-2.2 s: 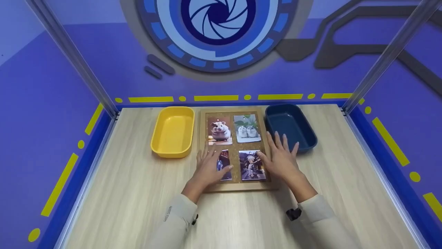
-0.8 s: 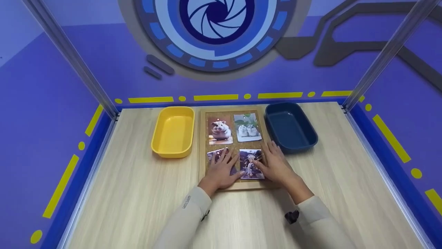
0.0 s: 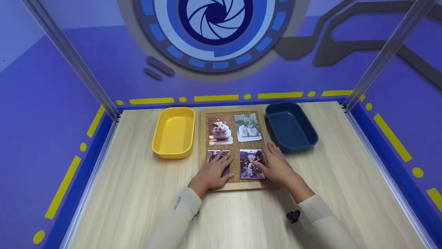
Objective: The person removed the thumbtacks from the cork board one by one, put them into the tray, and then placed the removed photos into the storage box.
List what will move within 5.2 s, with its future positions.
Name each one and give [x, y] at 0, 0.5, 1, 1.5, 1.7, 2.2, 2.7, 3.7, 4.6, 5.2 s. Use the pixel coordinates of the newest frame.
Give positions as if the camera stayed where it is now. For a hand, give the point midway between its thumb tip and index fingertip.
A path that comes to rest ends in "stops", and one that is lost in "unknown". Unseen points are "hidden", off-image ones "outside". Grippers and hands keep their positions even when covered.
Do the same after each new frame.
left hand: [237, 168] [251, 167] stops

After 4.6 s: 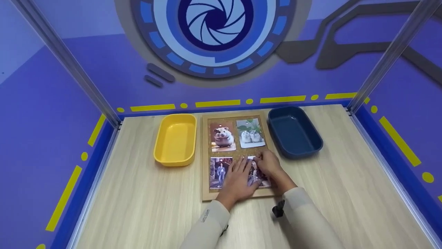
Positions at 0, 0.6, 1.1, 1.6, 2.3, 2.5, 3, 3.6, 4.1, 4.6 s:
small metal thumbtack: [256, 158] [256, 159] [255, 159] [255, 158] [255, 158] [256, 158] [261, 155] [280, 136] [300, 132] [300, 138]
right hand: [259, 162] [259, 162] [259, 162] [259, 162] [260, 162] [260, 161] [263, 157] [284, 139] [304, 135] [303, 140]

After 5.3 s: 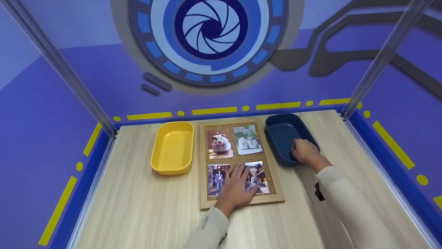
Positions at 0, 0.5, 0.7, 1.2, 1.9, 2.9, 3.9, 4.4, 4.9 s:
right hand: [296, 152] [297, 158] [298, 159] [297, 159] [294, 151] [270, 164] [263, 181] stops

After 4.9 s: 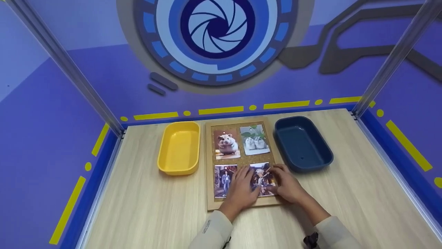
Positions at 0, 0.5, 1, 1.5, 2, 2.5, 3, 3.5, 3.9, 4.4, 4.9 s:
photo of a woman in a hat: [261, 179] [261, 179] [261, 179] [258, 177] [258, 177] [258, 176] [258, 175] [262, 173] [262, 175] [264, 168] [250, 157]
left hand: [259, 178] [212, 164] [164, 170] stops
right hand: [270, 181] [270, 181] [271, 179] [270, 178] [269, 182] [267, 175] [267, 176] [273, 171] [272, 172] [275, 166] [262, 155]

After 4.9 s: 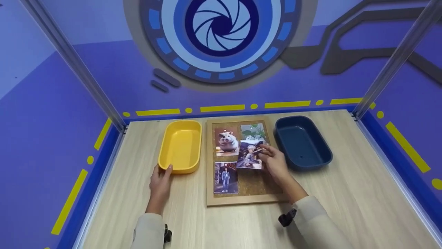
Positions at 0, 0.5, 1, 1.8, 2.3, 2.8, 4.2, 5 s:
photo of a woman in a hat: [250, 155] [224, 149] [202, 149] [184, 156] [184, 156] [182, 159] stops
right hand: [262, 152] [236, 147] [213, 146] [193, 151] [193, 151] [191, 156] [194, 143] [249, 158]

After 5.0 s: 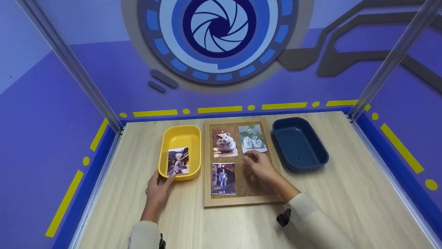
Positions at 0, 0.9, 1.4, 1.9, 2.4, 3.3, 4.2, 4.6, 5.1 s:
right hand: [246, 159] [249, 163] [246, 165] [243, 165] [239, 169] [232, 168] [229, 169] stops

